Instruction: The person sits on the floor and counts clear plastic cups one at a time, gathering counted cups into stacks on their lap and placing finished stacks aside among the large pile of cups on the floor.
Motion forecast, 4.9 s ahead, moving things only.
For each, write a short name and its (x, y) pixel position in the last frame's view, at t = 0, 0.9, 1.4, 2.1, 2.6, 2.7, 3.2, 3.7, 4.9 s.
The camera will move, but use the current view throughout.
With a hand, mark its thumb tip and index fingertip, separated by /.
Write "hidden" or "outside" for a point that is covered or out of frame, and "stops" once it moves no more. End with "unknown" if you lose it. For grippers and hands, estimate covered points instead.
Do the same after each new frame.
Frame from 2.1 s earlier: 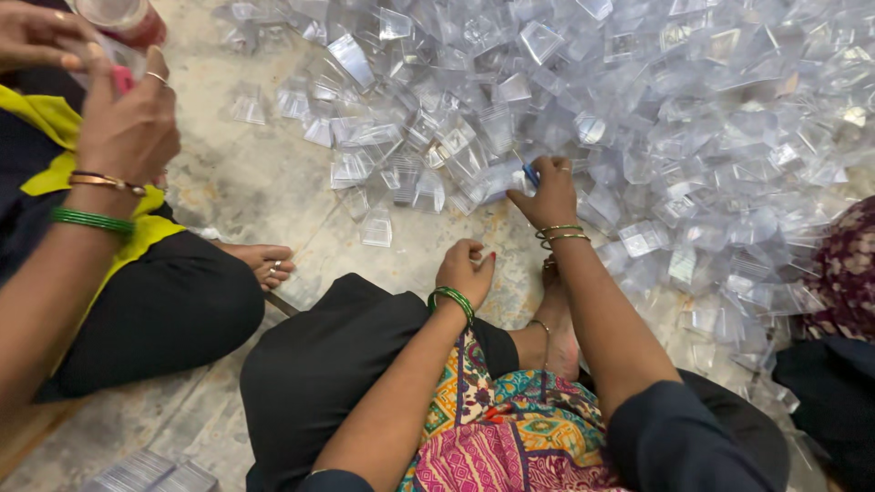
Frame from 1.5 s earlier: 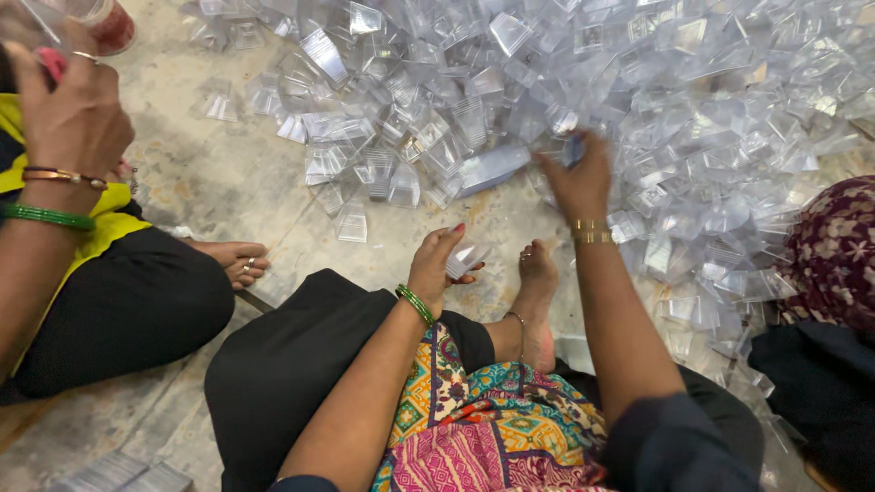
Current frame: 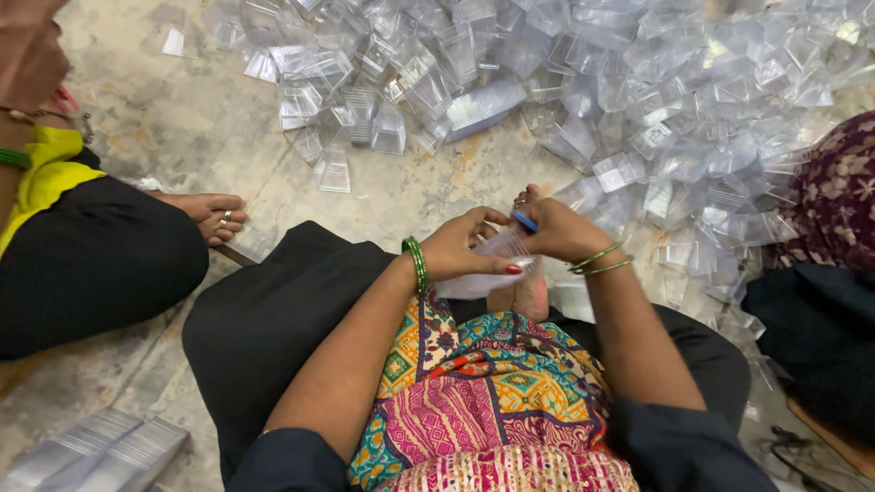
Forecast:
blue cutter: (525, 220) (537, 250) (545, 270) stops
tall stack of clear plastic cups: (485, 265) (465, 245) (467, 246) (468, 233) (465, 239) (461, 235) (464, 236) (466, 242) (461, 248)
left hand: (508, 269)/(503, 218) (495, 225)/(481, 198) (496, 234)/(480, 201) (492, 228)/(463, 188) (488, 229)/(464, 197) (483, 217)/(454, 185) (488, 231)/(449, 185) (491, 248)/(460, 190) (486, 230)/(463, 193)
right hand: (511, 246)/(524, 237) (536, 222)/(540, 209) (547, 207)/(540, 199) (495, 213)/(492, 212) (542, 192)/(534, 195) (542, 194)/(538, 193) (507, 206)/(500, 206) (522, 203)/(516, 208) (514, 213)/(505, 217)

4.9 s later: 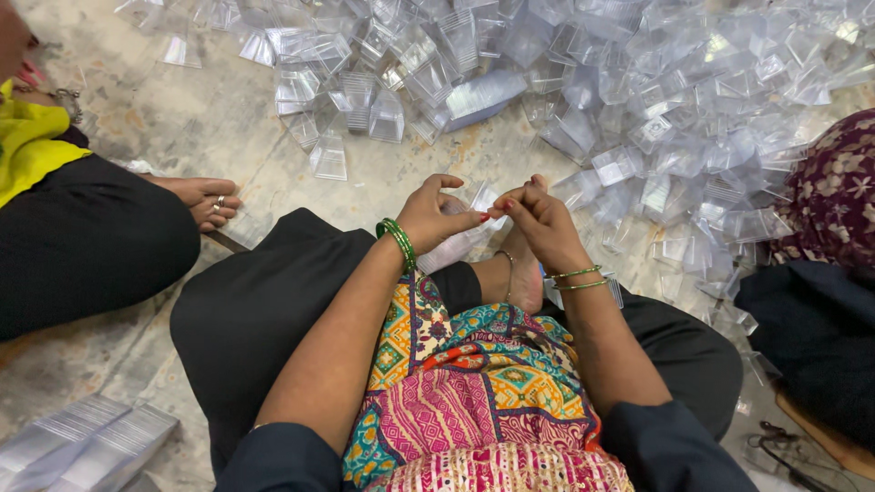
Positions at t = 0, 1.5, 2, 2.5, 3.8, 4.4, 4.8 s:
left hand: (480, 221)/(457, 184) (470, 195)/(441, 173) (478, 213)/(448, 182) (476, 207)/(455, 177) (482, 219)/(441, 176) (483, 218)/(442, 167) (475, 203)/(434, 168)
right hand: (508, 204)/(499, 208) (492, 221)/(489, 214) (488, 218)/(486, 221) (535, 193)/(526, 196) (489, 219)/(485, 223) (541, 192)/(536, 193) (500, 215)/(498, 207)

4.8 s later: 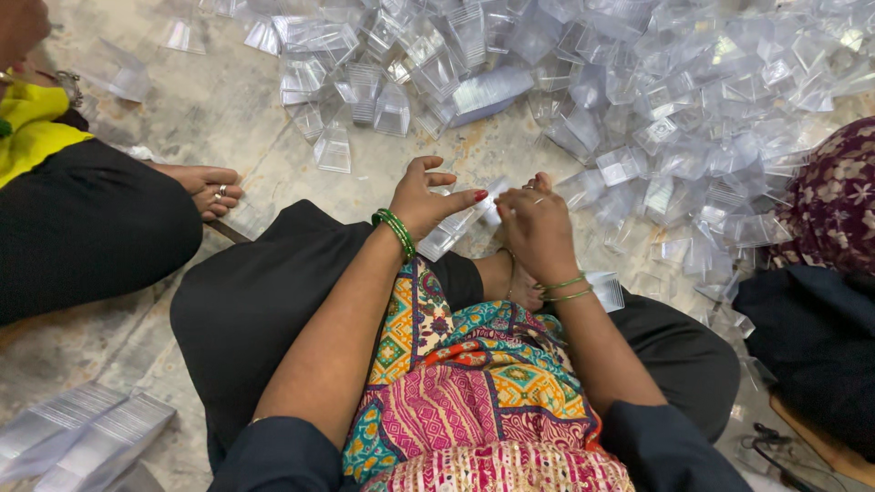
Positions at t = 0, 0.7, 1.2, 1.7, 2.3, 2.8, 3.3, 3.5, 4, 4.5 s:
tall stack of clear plastic cups: (459, 224) (469, 223) (476, 219) (476, 213) (492, 201) (500, 198) stops
left hand: (477, 200)/(435, 163) (480, 198)/(435, 164) (478, 208)/(448, 164) (476, 198)/(439, 156) (486, 223)/(453, 157) (489, 223)/(455, 137) (461, 185)/(459, 171) (464, 186)/(448, 163) (494, 200)/(454, 134) (457, 162)/(441, 155)
right hand: (501, 211)/(499, 204) (480, 224)/(474, 221) (541, 191)/(537, 186) (504, 208)/(505, 201) (527, 198)/(519, 198) (502, 215)/(506, 210) (544, 131)/(558, 102) (598, 65)/(600, 35) (525, 169)/(521, 160) (535, 192)/(530, 184)

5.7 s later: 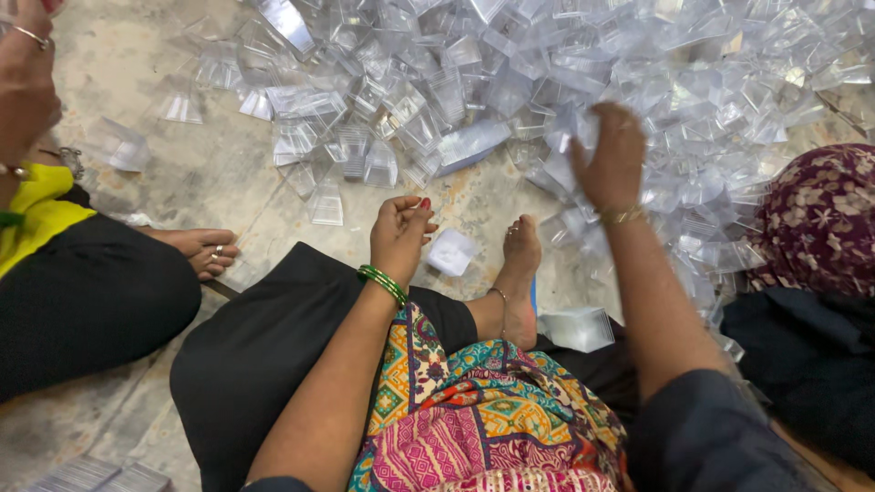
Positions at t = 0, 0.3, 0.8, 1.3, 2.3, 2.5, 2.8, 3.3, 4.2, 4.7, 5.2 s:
short stack of clear plastic cups: hidden hidden hidden (586, 72) (476, 273) (468, 268) (462, 272) (457, 272) (418, 246) (437, 265) (407, 237)
left hand: (426, 208)/(418, 202) (430, 213)/(421, 204) (445, 223)/(432, 213) (442, 229)/(432, 219) (480, 266)/(495, 247) (476, 266)/(481, 235) (480, 265)/(475, 240) (475, 259)/(467, 242) (430, 216)/(424, 207) (455, 252)/(446, 238) (411, 202)/(408, 199)
right hand: (573, 142)/(593, 106) (542, 140)/(547, 113) (540, 112)/(570, 92) (557, 82)/(607, 56) (484, 305)/(470, 240) (505, 274)/(506, 233) (500, 272)/(498, 268) (526, 247)/(521, 246) (472, 242)/(471, 237) (473, 253)/(477, 254) (482, 242)/(488, 238)

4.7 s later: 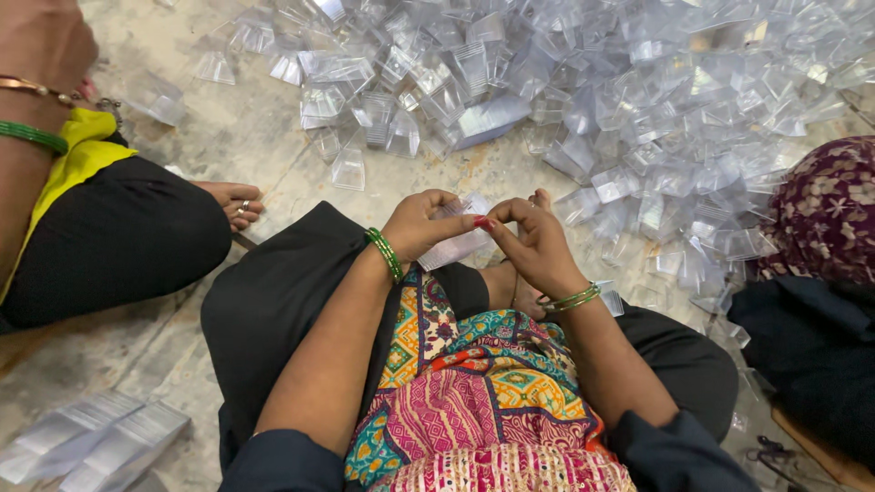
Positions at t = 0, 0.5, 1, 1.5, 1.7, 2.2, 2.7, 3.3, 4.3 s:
tall stack of clear plastic cups: (474, 221) (474, 221) (474, 221) (474, 221) (474, 221) (474, 221) (474, 221) (474, 234) (432, 178)
short stack of clear plastic cups: (455, 236) (427, 208) (451, 232) (454, 232) (438, 220) (444, 227) (436, 222) hidden (638, 252)
left hand: (474, 223)/(465, 212) (434, 173)/(429, 172) (467, 210)/(461, 196) (470, 217)/(464, 203) (449, 185)/(450, 181) (457, 189)/(458, 189) (447, 184)/(446, 180) (466, 191)/(477, 180) (447, 210)/(426, 160)
right hand: (491, 226)/(494, 228) (500, 216)/(507, 213) (480, 227)/(482, 226) (508, 212)/(504, 214) (524, 207)/(526, 204) (485, 220)/(481, 213) (541, 196)/(542, 197) (461, 280)/(513, 202) (617, 265)/(656, 238)

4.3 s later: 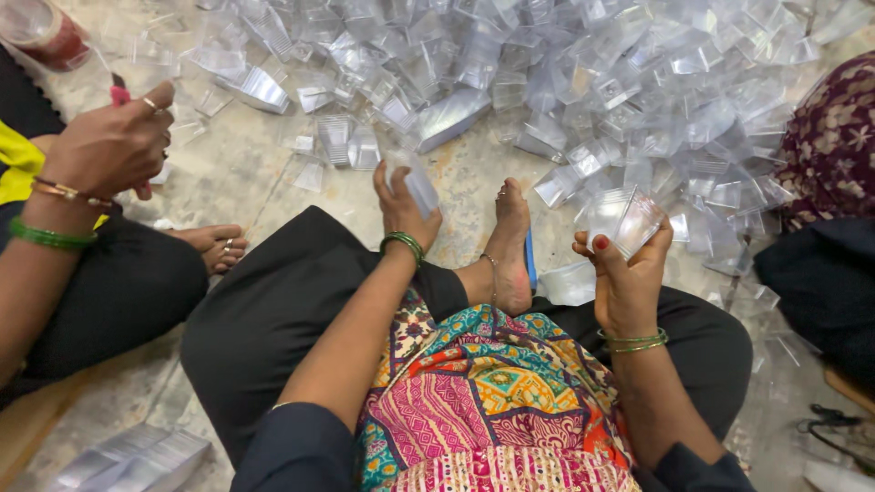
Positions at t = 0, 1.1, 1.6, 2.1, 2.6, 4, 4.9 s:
tall stack of clear plastic cups: (413, 182) (403, 211) (390, 198) outside outside outside outside
short stack of clear plastic cups: (622, 223) (523, 262) (532, 254) (561, 223) (568, 201) (568, 208) (549, 228)
left hand: (436, 209)/(405, 165) (379, 190)/(435, 142) (366, 171)/(415, 154) (84, 455)/(155, 408) (208, 475)/(245, 441) (259, 477)/(283, 450) (269, 451)/(276, 458)
right hand: (599, 240)/(642, 204) (539, 283)/(519, 243) (545, 269)/(532, 234) (582, 240)/(561, 217) (594, 220)/(573, 204) (579, 220)/(572, 191) (538, 246)/(559, 209)

